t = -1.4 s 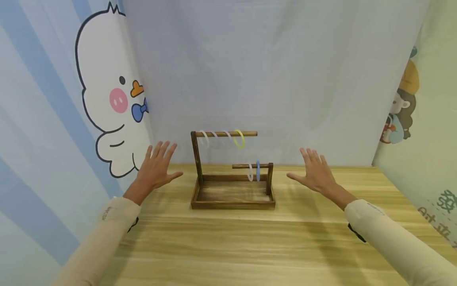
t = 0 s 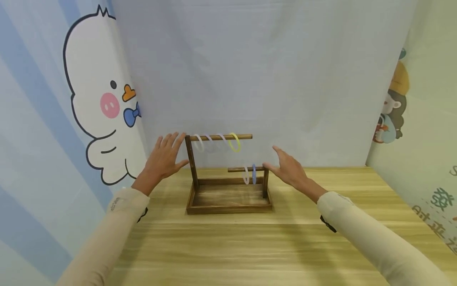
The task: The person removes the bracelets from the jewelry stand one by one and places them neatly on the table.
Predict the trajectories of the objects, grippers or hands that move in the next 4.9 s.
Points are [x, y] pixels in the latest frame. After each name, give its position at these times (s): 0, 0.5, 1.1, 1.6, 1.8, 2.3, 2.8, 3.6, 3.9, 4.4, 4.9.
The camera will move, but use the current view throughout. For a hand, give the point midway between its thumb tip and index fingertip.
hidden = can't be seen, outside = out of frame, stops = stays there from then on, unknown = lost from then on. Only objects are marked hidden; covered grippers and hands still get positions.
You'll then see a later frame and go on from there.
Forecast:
yellow bracelet: [234, 142] [234, 142] [234, 142] [234, 142] [234, 142] [234, 143] [234, 142] [237, 143] [240, 143] [245, 143] [251, 143]
right hand: [263, 154] [251, 153] [239, 148] [235, 146] [235, 146] [234, 144] [235, 144] [239, 143] [241, 143] [247, 143] [253, 143]

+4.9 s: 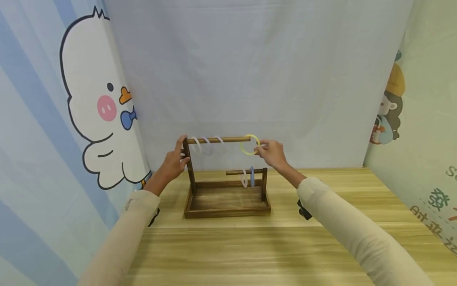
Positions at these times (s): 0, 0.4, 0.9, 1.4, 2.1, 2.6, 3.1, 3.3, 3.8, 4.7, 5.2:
yellow bracelet: [250, 145] [254, 147] [255, 152] [251, 153] [240, 156] [228, 160] [216, 167] [212, 169] [204, 179] [192, 206] [191, 216]
right hand: [252, 145] [256, 146] [256, 151] [253, 152] [242, 155] [231, 160] [219, 165] [215, 168] [208, 176] [196, 200] [196, 211]

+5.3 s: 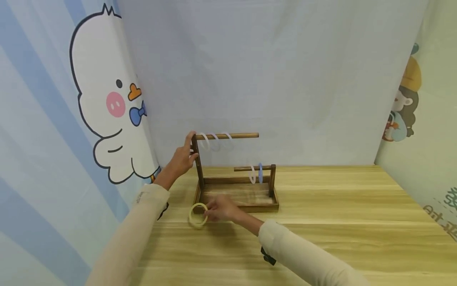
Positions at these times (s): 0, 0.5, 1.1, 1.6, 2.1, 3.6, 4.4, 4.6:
yellow bracelet: [199, 214] [198, 219] [198, 222] stops
right hand: [204, 209] [204, 214] [206, 214] [206, 214] [206, 212] [213, 181] [221, 167] [222, 164]

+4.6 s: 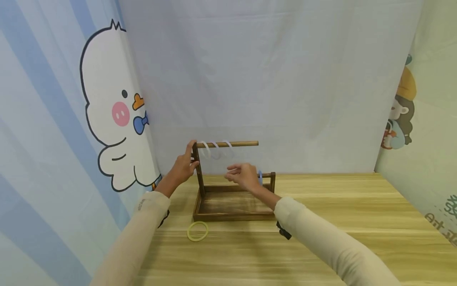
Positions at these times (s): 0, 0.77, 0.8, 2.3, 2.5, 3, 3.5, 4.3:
lavender bracelet: [228, 150] [228, 150] [228, 150] [232, 150] [235, 151] [241, 151] [247, 150] [256, 150]
right hand: [223, 170] [229, 161] [229, 160] [232, 150] [235, 150] [240, 150] [247, 151] [256, 149]

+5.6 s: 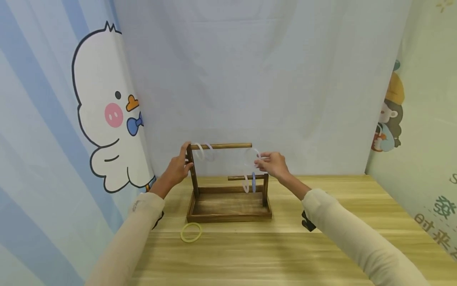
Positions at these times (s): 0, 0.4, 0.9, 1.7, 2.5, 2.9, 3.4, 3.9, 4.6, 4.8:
lavender bracelet: [253, 158] [246, 161] [238, 165] [229, 177] [224, 190] [219, 201] [217, 210] [216, 215] [214, 225] [214, 225]
right hand: [252, 158] [247, 159] [240, 164] [232, 176] [227, 187] [223, 196] [220, 204] [219, 209] [217, 218] [217, 219]

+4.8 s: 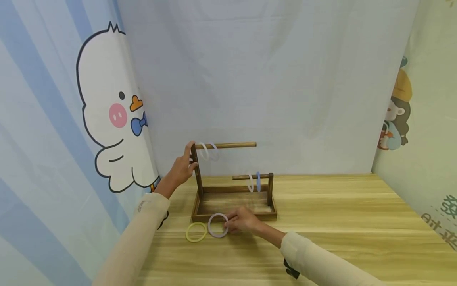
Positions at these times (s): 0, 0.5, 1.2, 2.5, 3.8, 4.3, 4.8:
right hand: [222, 218] [222, 220] [223, 221] [224, 217] [218, 179] [217, 168] [215, 159]

